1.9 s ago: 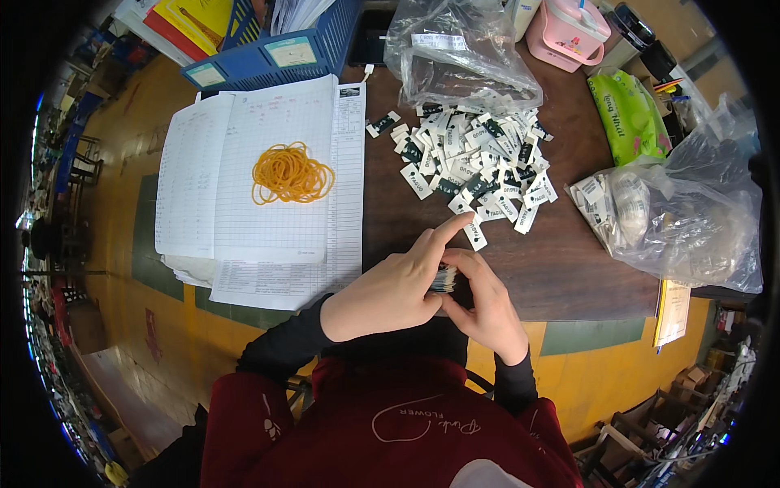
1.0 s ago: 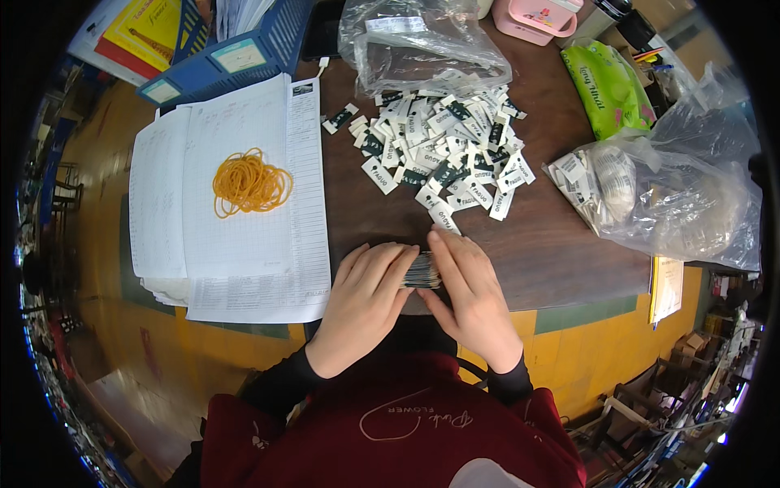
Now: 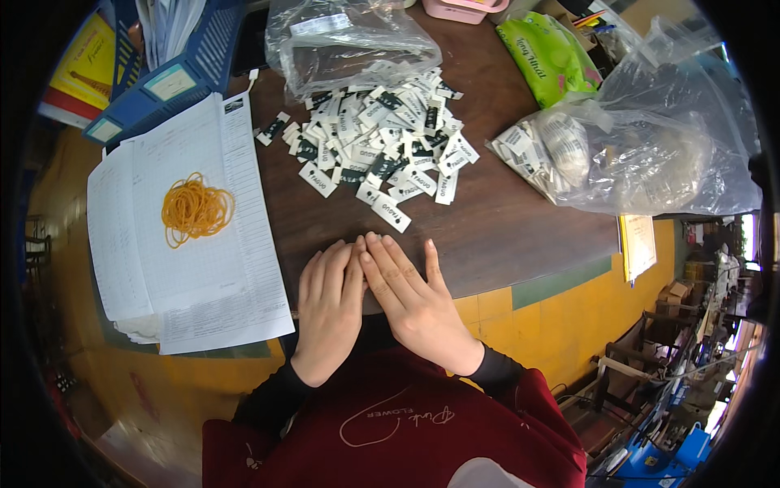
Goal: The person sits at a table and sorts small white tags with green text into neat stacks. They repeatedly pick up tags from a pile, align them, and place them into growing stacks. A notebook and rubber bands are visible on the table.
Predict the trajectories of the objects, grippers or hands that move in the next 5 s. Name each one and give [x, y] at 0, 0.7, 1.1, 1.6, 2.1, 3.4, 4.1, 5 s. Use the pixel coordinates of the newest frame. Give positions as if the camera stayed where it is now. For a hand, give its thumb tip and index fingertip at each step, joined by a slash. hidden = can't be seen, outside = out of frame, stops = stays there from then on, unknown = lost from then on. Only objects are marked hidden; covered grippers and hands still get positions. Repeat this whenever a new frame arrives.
stack of white and green tags: [364, 271] [369, 271] [368, 271] [375, 270] [379, 267] [343, 119] [332, 138] [335, 143]
left hand: [359, 280]/[357, 246] [363, 287]/[359, 249] [362, 285]/[359, 250] [365, 286]/[365, 253] [373, 285]/[366, 251] [359, 145]/[365, 121] [347, 156]/[360, 137] [344, 161]/[361, 142]
right hand: [389, 295]/[369, 253] [386, 287]/[372, 249] [385, 284]/[372, 245] [390, 283]/[378, 250] [391, 285]/[381, 248] [361, 129]/[358, 115] [358, 153]/[358, 123] [367, 144]/[374, 116]

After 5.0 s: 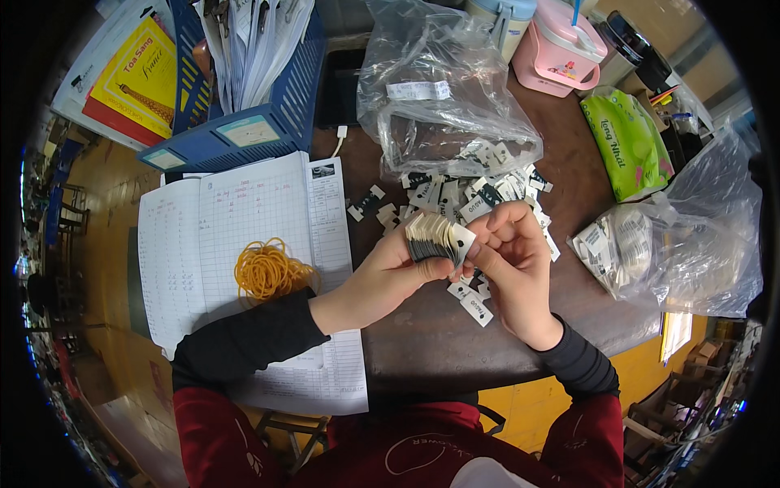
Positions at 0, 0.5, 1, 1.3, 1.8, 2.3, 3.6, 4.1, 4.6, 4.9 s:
left hand: [446, 262]/[461, 239] [453, 274]/[465, 250] [444, 255]/[459, 226] [446, 252]/[450, 223] [448, 252]/[449, 227] [447, 253]/[447, 223] stops
right hand: [471, 250]/[482, 222] [463, 248]/[455, 231] [462, 249]/[469, 203] [464, 246]/[461, 220] [464, 240]/[456, 227] [456, 246]/[450, 229] [454, 247]/[452, 233] [455, 247]/[451, 231] [459, 242]/[457, 232] [451, 250]/[449, 231]

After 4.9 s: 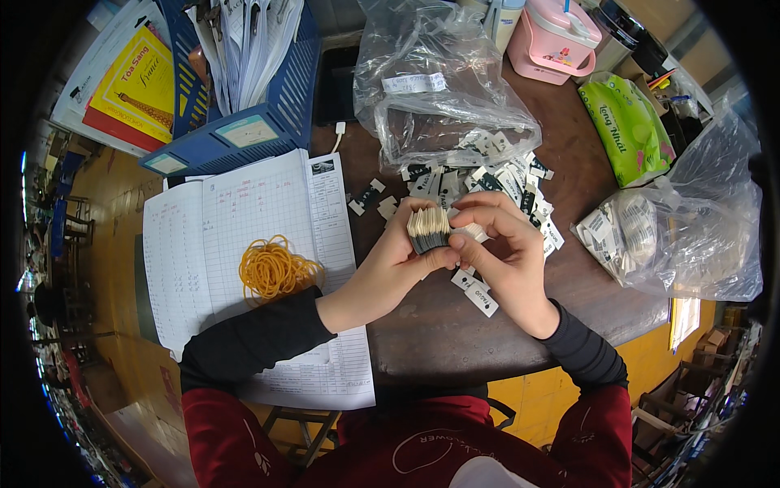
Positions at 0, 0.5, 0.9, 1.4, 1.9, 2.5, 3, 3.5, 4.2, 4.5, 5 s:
left hand: [452, 254]/[442, 213] [456, 255]/[446, 213] [456, 258]/[447, 216] [455, 260]/[449, 222] [457, 260]/[450, 223] [459, 261]/[451, 227] [461, 260]/[451, 226] [462, 263]/[454, 223] [462, 264]/[453, 235] stops

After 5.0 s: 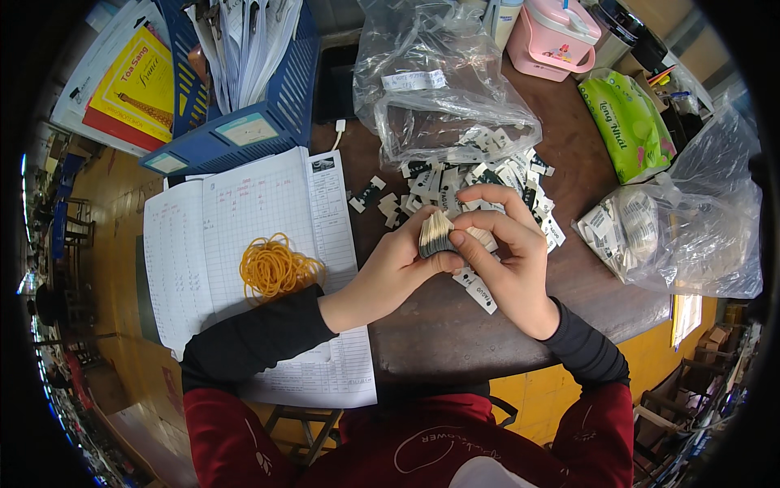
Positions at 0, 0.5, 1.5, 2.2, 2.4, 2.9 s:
left hand: [464, 259]/[454, 232] [466, 265]/[457, 233] [467, 268]/[458, 233] [453, 256]/[469, 232] stops
right hand: [455, 236]/[455, 222] [457, 238]/[456, 226] [459, 235]/[457, 228] [479, 231]/[461, 229] [465, 229]/[462, 224] [466, 227]/[465, 210]

